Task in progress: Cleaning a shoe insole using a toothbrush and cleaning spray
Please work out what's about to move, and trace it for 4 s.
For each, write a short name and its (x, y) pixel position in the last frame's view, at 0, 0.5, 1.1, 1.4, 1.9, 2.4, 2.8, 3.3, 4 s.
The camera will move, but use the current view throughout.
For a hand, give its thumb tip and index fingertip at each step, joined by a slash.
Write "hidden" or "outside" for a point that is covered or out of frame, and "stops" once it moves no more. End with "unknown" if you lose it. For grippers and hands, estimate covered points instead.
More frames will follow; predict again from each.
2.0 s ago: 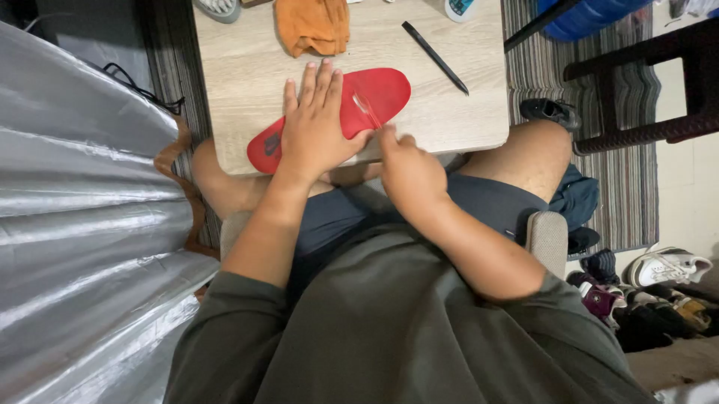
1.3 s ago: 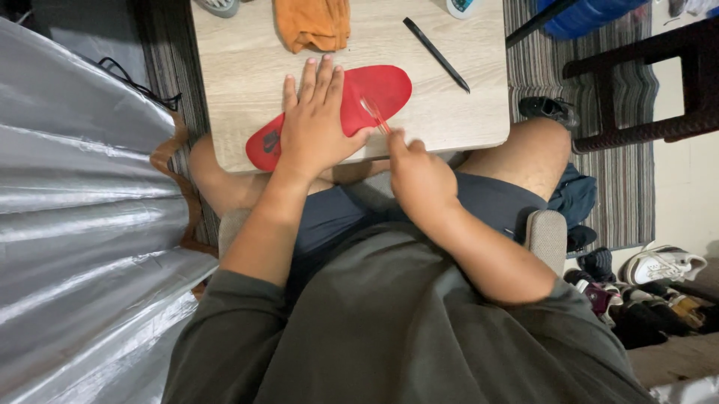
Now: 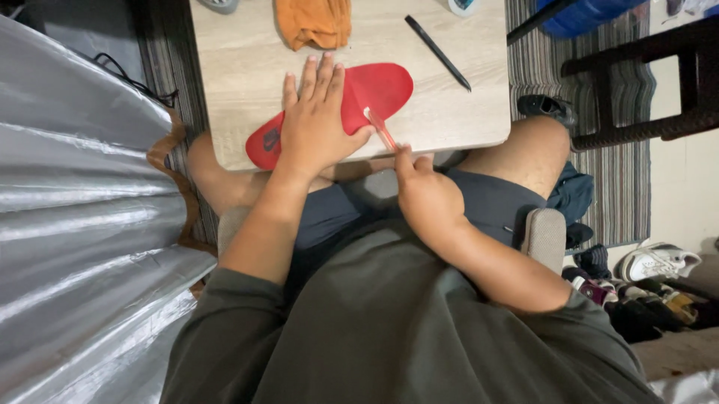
red shoe insole: (330, 114) (330, 116) (328, 116) (326, 127) stops
red toothbrush: (390, 143) (376, 108) (389, 81) (424, 115) (408, 98) (408, 84) (406, 90) (402, 125) (447, 95)
left hand: (373, 129)/(339, 66) (373, 129)/(339, 67) (369, 136)/(342, 70) (372, 151)/(358, 89) stops
right hand: (409, 184)/(406, 146) (369, 170)/(389, 112) (399, 101)/(400, 86) (433, 124)/(431, 116) (410, 102)/(423, 98) (413, 87)/(423, 86) (411, 94)/(421, 92) (406, 129)/(418, 125) (453, 102)/(464, 106)

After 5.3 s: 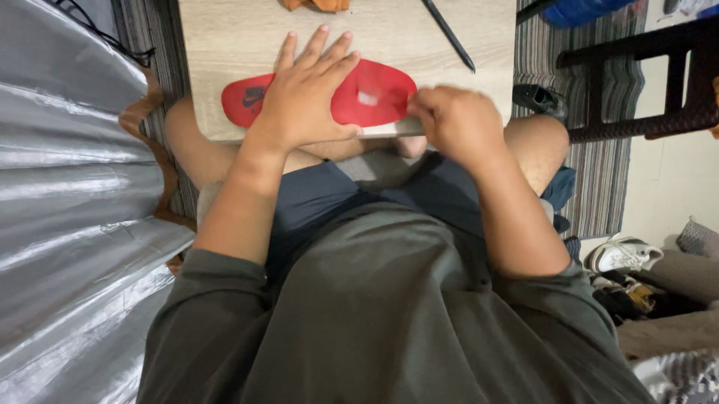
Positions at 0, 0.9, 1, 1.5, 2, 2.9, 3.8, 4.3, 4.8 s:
red toothbrush: (406, 108) (395, 113) (386, 126) (378, 113) (397, 134) (374, 122) (430, 51) (434, 62) (434, 62)
left hand: (356, 134)/(356, 54) (357, 133)/(356, 52) (361, 131)/(355, 52) (362, 128)/(354, 52) (368, 121)/(352, 44) (363, 124)/(351, 46) (368, 110)/(346, 46) (362, 116)/(344, 43) (362, 116)/(340, 43)
right hand: (414, 109)/(416, 107) (401, 126)/(409, 127) (395, 138)/(393, 130) (389, 130)/(383, 93) (406, 161)/(398, 131) (381, 143)/(370, 112) (440, 77)/(435, 46) outside outside

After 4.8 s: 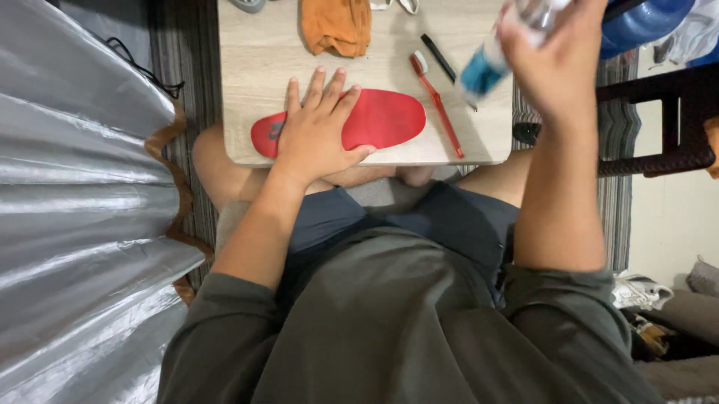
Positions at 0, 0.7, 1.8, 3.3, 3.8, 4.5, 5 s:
red toothbrush: (438, 104) (438, 104) (438, 104) (438, 104) (438, 104) (438, 104) (427, 118)
spray bottle with blue label: (503, 47) (397, 192) (396, 186) (512, 58) (494, 51) (475, 44) (475, 44)
right hand: (495, 50)/outside (378, 166)/(385, 151) (374, 161)/(383, 145) (528, 40)/(564, 17) unknown

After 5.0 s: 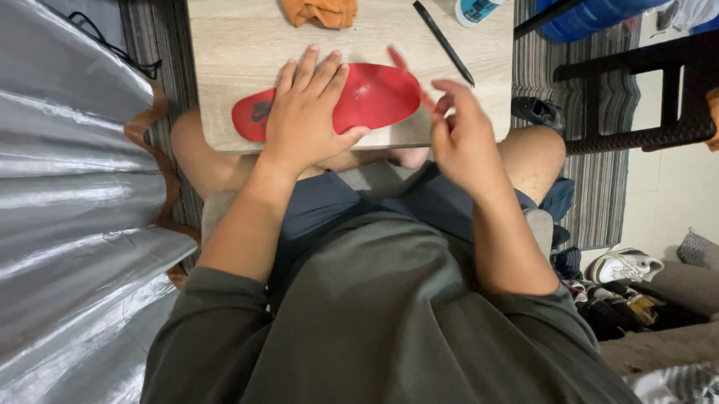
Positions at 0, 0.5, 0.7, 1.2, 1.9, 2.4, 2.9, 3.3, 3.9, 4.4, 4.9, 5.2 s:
red toothbrush: (422, 95) (403, 103) (405, 75) (398, 92) (401, 77) (418, 47) (416, 57) (405, 69) (417, 58) (404, 70) (401, 88) (408, 66)
right hand: (439, 117)/(431, 87) (426, 112)/(407, 98) (425, 85)/(405, 78) (425, 89)/(400, 89) (427, 81)/(403, 74) (440, 58)/(422, 47) (433, 67)/(419, 60) (435, 79)/(415, 71) (438, 73)/(420, 62) (429, 79)/(410, 76) (420, 89)/(404, 87) (423, 77)/(413, 68)

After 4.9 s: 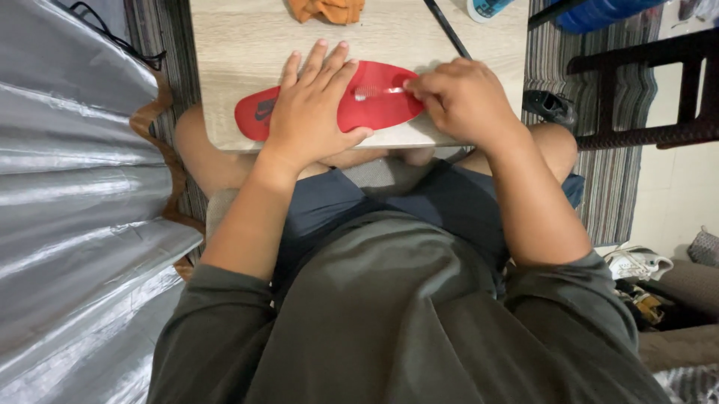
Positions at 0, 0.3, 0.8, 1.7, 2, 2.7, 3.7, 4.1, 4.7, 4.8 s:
red toothbrush: (407, 89) (414, 66) (406, 95) (418, 41) (422, 53) stops
black plastic scraper stick: (452, 34) (452, 34) (452, 34) (452, 34) (453, 36) (415, 133) (391, 113) stops
right hand: (427, 88)/(411, 86) (431, 76)/(420, 66) (414, 104)/(410, 93) (437, 66)/(422, 36) (449, 46)/(451, 34) (420, 141)/(402, 112) (391, 118)/(382, 103) (389, 121)/(381, 105) (390, 117)/(381, 102) (394, 122)/(384, 106)

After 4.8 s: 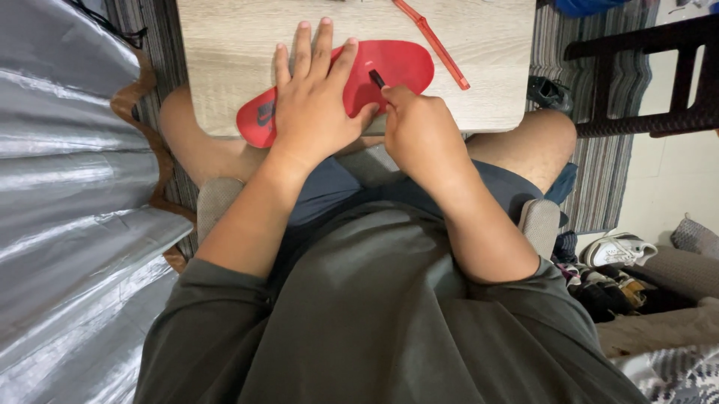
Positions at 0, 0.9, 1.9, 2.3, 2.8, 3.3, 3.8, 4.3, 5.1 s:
black plastic scraper stick: (397, 105) (394, 102) (395, 109) (393, 104) (387, 85) (399, 114) (399, 108) (389, 81) (388, 86)
right hand: (396, 109)/(385, 91) (391, 105)/(382, 87) (392, 108)/(381, 89) (389, 105)/(379, 87) (387, 87)/(377, 69) (395, 118)/(386, 99) (396, 109)/(386, 89) (390, 85)/(381, 66) (387, 88)/(377, 70)

